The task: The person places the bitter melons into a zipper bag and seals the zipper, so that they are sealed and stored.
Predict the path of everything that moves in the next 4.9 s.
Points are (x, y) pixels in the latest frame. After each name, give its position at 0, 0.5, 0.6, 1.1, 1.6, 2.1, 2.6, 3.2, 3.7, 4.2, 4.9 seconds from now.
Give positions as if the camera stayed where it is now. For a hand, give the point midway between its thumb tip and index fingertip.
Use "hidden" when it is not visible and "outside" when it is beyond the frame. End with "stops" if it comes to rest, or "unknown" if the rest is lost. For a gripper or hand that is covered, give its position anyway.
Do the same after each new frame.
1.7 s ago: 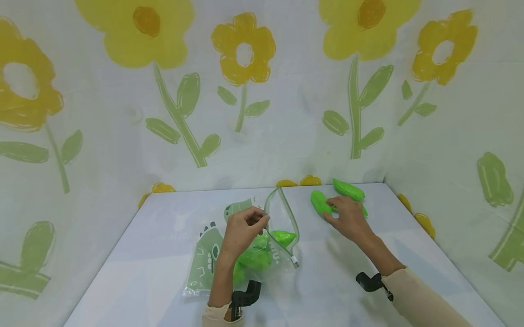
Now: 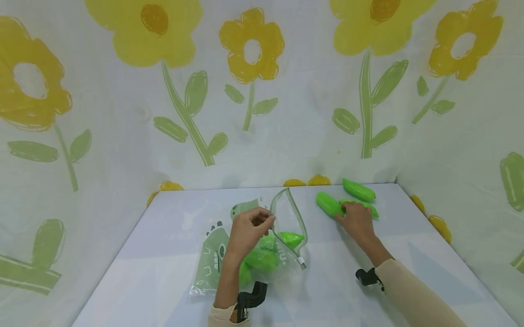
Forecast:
green bitter melon: hidden (332, 205) (333, 205) (333, 204) (325, 207) (318, 209) (303, 214) (288, 223) (284, 227) stops

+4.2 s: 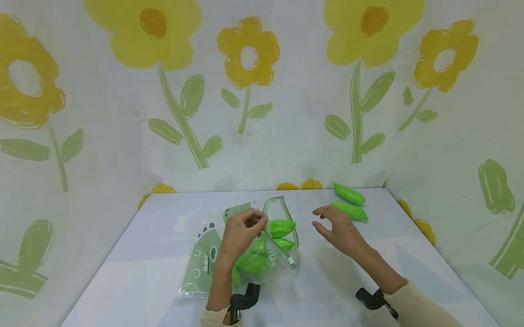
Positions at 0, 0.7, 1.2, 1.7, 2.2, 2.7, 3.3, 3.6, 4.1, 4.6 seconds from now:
green bitter melon: (350, 211) (346, 210) (348, 209) (348, 209) (344, 207) (333, 205) (321, 211) (314, 216) (300, 221) (287, 223)
right hand: (312, 221) (347, 211) (355, 211) (357, 214) (355, 214) (345, 213) (335, 219) (327, 224) (314, 228) (298, 228)

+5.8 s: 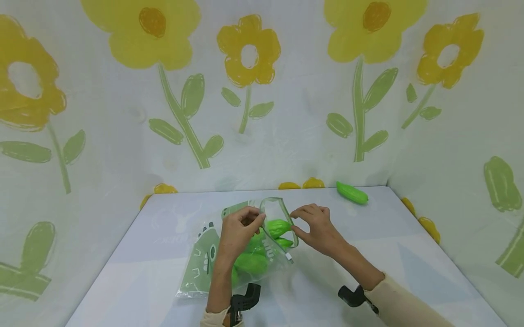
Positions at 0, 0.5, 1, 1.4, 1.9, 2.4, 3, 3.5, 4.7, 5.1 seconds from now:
green bitter melon: (352, 193) (352, 193) (352, 193) (352, 190) (352, 192) (349, 192) (342, 200) (337, 208) (324, 217) (314, 220)
right hand: (289, 225) (319, 211) (343, 201) (356, 194) (360, 196) (357, 199) (351, 208) (346, 217) (332, 225) (323, 226)

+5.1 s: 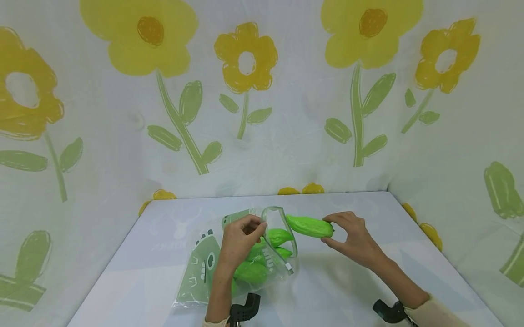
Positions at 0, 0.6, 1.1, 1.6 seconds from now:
green bitter melon: (310, 227) (293, 229) (279, 232) (271, 236)
right hand: (321, 233) (301, 234) (284, 234) (271, 238)

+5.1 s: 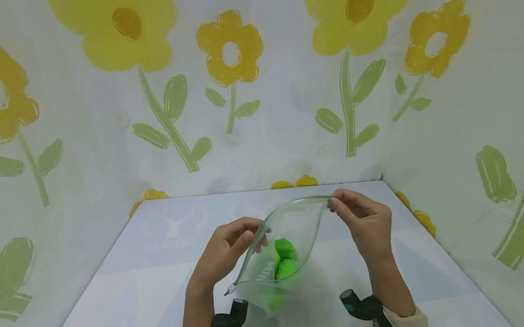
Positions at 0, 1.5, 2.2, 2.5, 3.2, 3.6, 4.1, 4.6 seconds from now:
clear zipper bag with green dinosaur print: (280, 254) (278, 225) (277, 226) (272, 231) (270, 234) (270, 240) (274, 244) (273, 246)
left hand: (259, 232) (216, 205) (221, 206) (226, 208) (230, 213) (242, 217) (248, 219) (248, 219)
right hand: (330, 201) (350, 190) (307, 205) (273, 214) (246, 221) (245, 215) (248, 218) (252, 219)

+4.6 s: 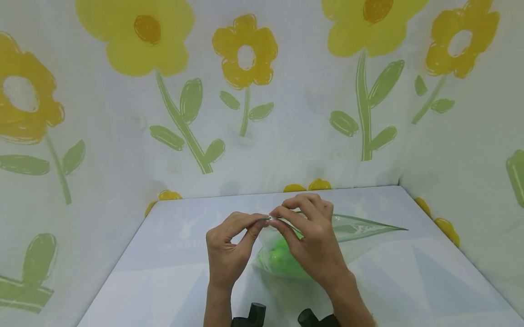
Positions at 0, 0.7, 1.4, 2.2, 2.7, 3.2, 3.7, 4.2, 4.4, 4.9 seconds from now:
right hand: (267, 223) (272, 224) (276, 224) (281, 224) (283, 224) (285, 223) (288, 225) stops

